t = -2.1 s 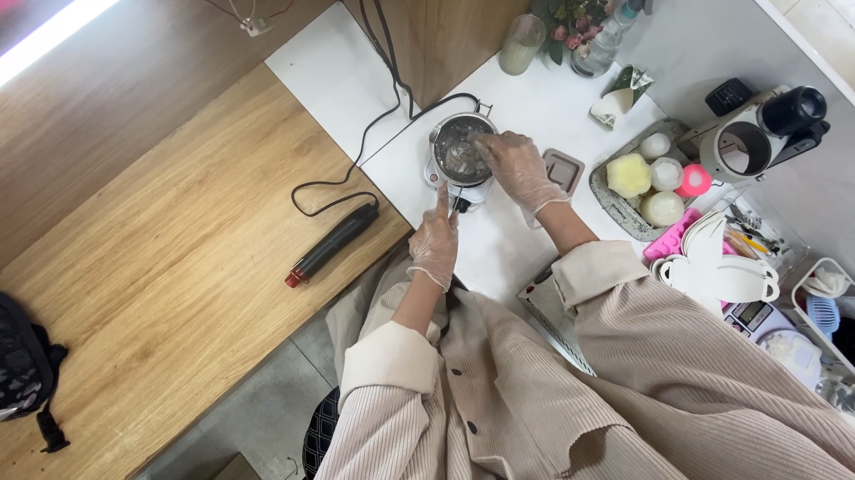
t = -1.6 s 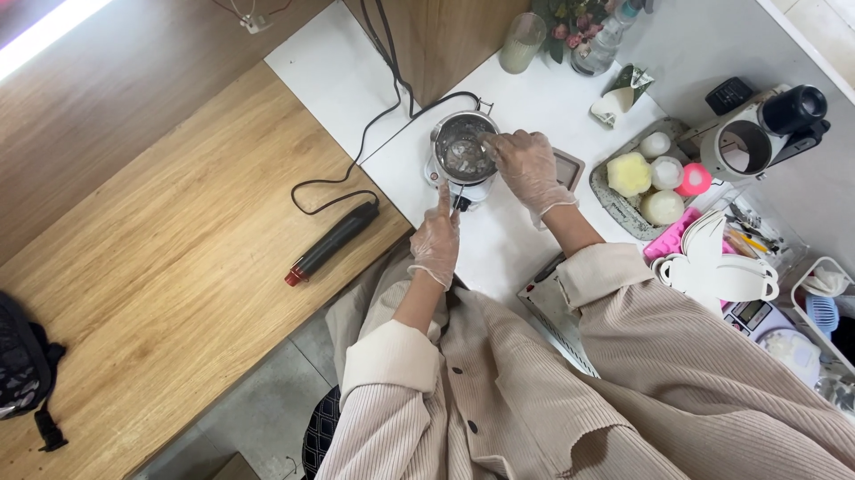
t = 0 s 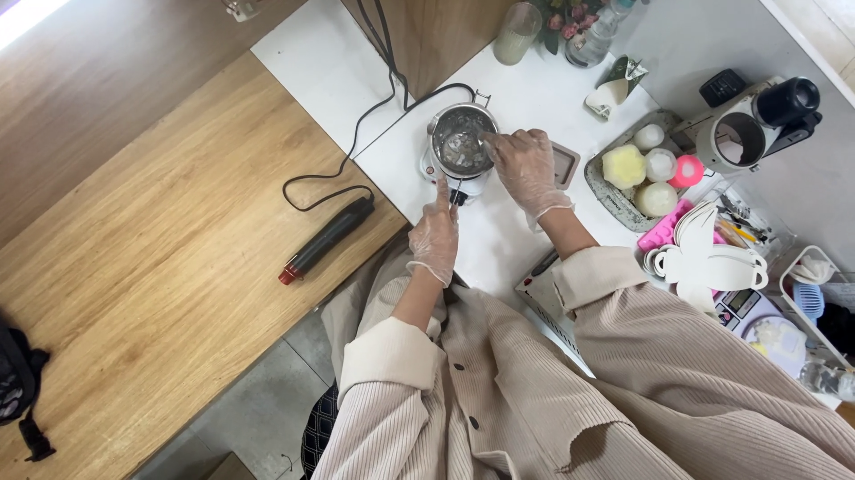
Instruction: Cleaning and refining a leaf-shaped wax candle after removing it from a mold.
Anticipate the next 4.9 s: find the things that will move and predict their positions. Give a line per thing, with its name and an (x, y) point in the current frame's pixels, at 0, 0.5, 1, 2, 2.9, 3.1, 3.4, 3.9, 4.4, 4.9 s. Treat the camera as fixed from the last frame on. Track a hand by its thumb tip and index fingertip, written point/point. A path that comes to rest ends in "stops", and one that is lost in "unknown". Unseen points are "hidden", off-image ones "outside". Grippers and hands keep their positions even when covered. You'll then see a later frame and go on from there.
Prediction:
right hand: (491, 150)/(484, 134) (488, 148)/(482, 133) (485, 147)/(481, 136) (488, 135)/(488, 136) (482, 117)/(486, 128) (485, 112)/(492, 121) (484, 113)/(485, 128) (485, 113)/(493, 124) (482, 120)/(482, 142) (482, 122)/(477, 144)

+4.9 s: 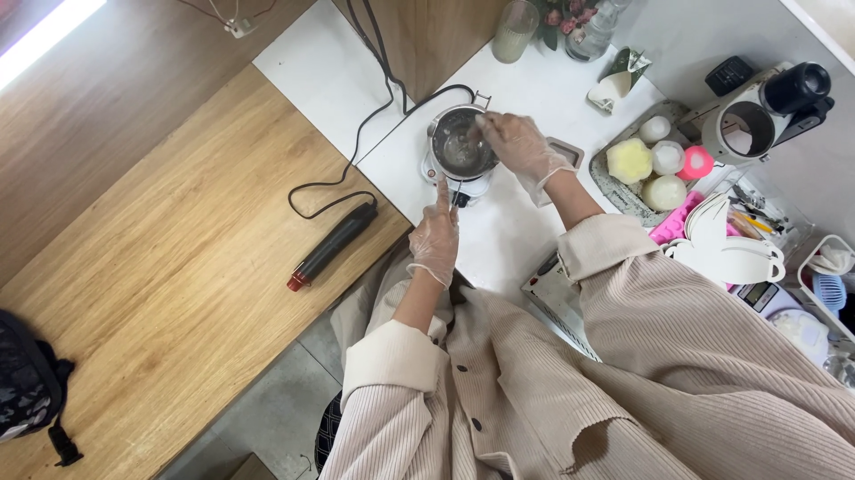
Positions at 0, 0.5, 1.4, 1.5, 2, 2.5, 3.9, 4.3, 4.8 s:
steel melting pot with wire handle: (465, 141) (468, 142) (468, 149) (468, 148) (467, 148) (466, 147) (483, 131) stops
small gold spoon: (476, 128) (490, 120) (486, 124) (480, 125) (477, 130) (473, 139) (503, 141) stops
left hand: (454, 210)/(438, 174) (455, 210)/(440, 175) (458, 215)/(445, 175) (458, 218)/(445, 180) (459, 215)/(446, 178) (458, 214)/(446, 175) (432, 409)/(379, 353) (519, 196)/(438, 108) (497, 198)/(457, 164)
right hand: (481, 117)/(477, 139) (492, 107)/(493, 121) (489, 112)/(485, 124) (482, 117)/(484, 122) (482, 120)/(482, 129) (474, 128)/(481, 134) (510, 139)/(500, 144) stops

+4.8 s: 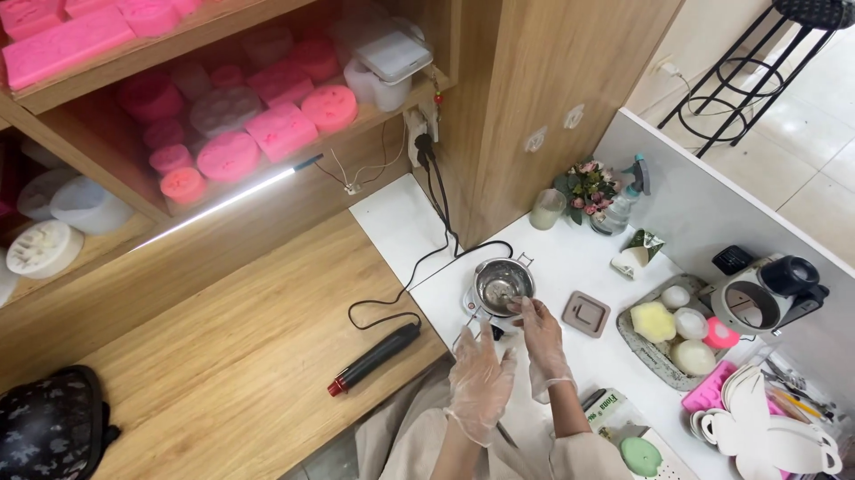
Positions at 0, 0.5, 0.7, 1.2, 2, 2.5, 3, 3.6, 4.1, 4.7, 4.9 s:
small gold spoon: (517, 301) (516, 308) (518, 311) (525, 306) (525, 310) (528, 312) (531, 306) (535, 300) (540, 300) stops
left hand: (514, 350)/(482, 318) (491, 351)/(461, 319) (484, 352)/(456, 326) (480, 357)/(452, 331) (481, 355)/(455, 333) (490, 352)/(466, 330) (497, 351)/(473, 327) (495, 353)/(471, 328) (502, 350)/(472, 324) (507, 345)/(482, 320) (510, 344)/(485, 319)
right hand: (526, 301)/(521, 303) (530, 304)/(520, 306) (532, 306)/(522, 308) (540, 307)/(529, 308) (542, 316)/(533, 311) (545, 318)/(533, 314) (548, 308)/(534, 307) (554, 302)/(539, 302) (563, 300)/(546, 300) (567, 290)/(546, 297) (568, 290)/(547, 296)

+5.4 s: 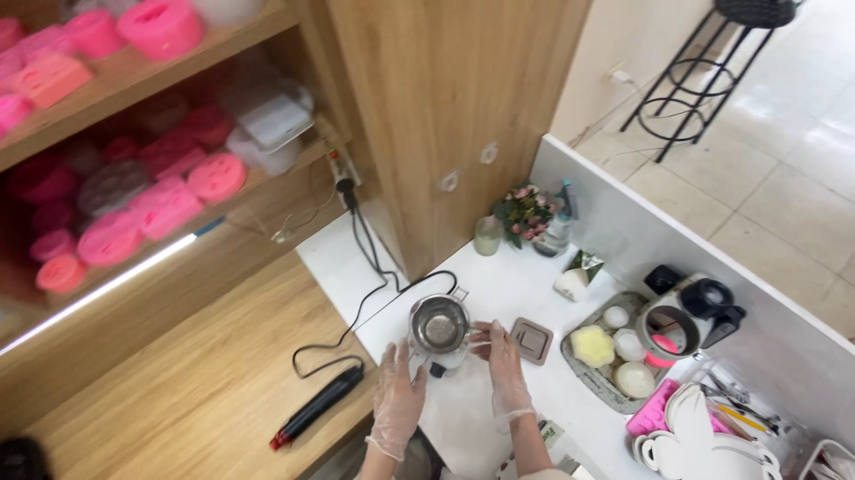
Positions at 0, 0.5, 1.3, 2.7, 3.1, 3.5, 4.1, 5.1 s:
small gold spoon: (469, 331) (467, 328) (452, 316) (448, 319) (456, 319) (449, 327) (456, 324) (452, 307)
left hand: (422, 370)/(401, 344) (405, 361)/(395, 353) (418, 359)/(431, 375) (393, 366)/(394, 336) (392, 367)/(395, 336) (393, 365)/(395, 335) (397, 366)/(397, 336) (583, 473)/(564, 475)
right hand: (496, 323)/(474, 328) (488, 320)/(471, 330) (456, 308)/(453, 311) (447, 312)/(444, 322) (451, 310)/(450, 320) (452, 313)/(451, 322) (454, 314)/(449, 324) (484, 308)/(469, 306)

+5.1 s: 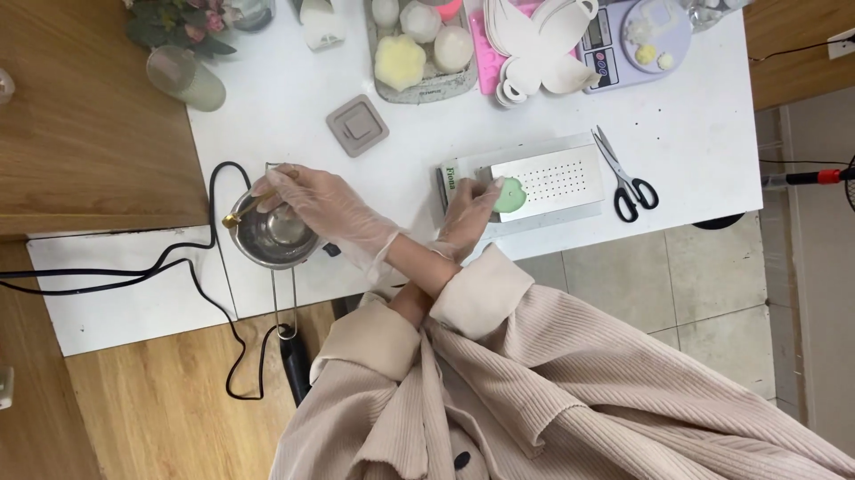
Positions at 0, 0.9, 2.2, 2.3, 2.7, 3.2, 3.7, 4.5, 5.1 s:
small gold spoon: (254, 203) (280, 221) (315, 219) (314, 215) (314, 212) (321, 208) (321, 208) (321, 208) (303, 221)
green leaf-shaped mold: (508, 195) (365, 319) (213, 359) (212, 356) (221, 348) (222, 343) (226, 338) (233, 337) (236, 337)
black hot plate knob: (331, 249) (331, 249) (331, 249) (331, 249) (331, 249) (331, 249) (340, 251) (346, 243) (318, 265)
left hand: (499, 180)/(488, 192) (350, 315)/(367, 300) (227, 349)/(236, 351) (229, 348)/(234, 346) (231, 344)/(219, 328) (230, 342)/(231, 325) (235, 336)/(235, 322) (241, 332)/(241, 317) (246, 332)/(245, 315)
right hand: (272, 176)/(259, 190) (286, 203)/(276, 215) (310, 213)/(304, 219) (310, 212)/(304, 217) (308, 211)/(302, 217) (366, 188)/(359, 191) (344, 240)/(331, 257) (338, 252)/(351, 238) (318, 210)/(324, 197)

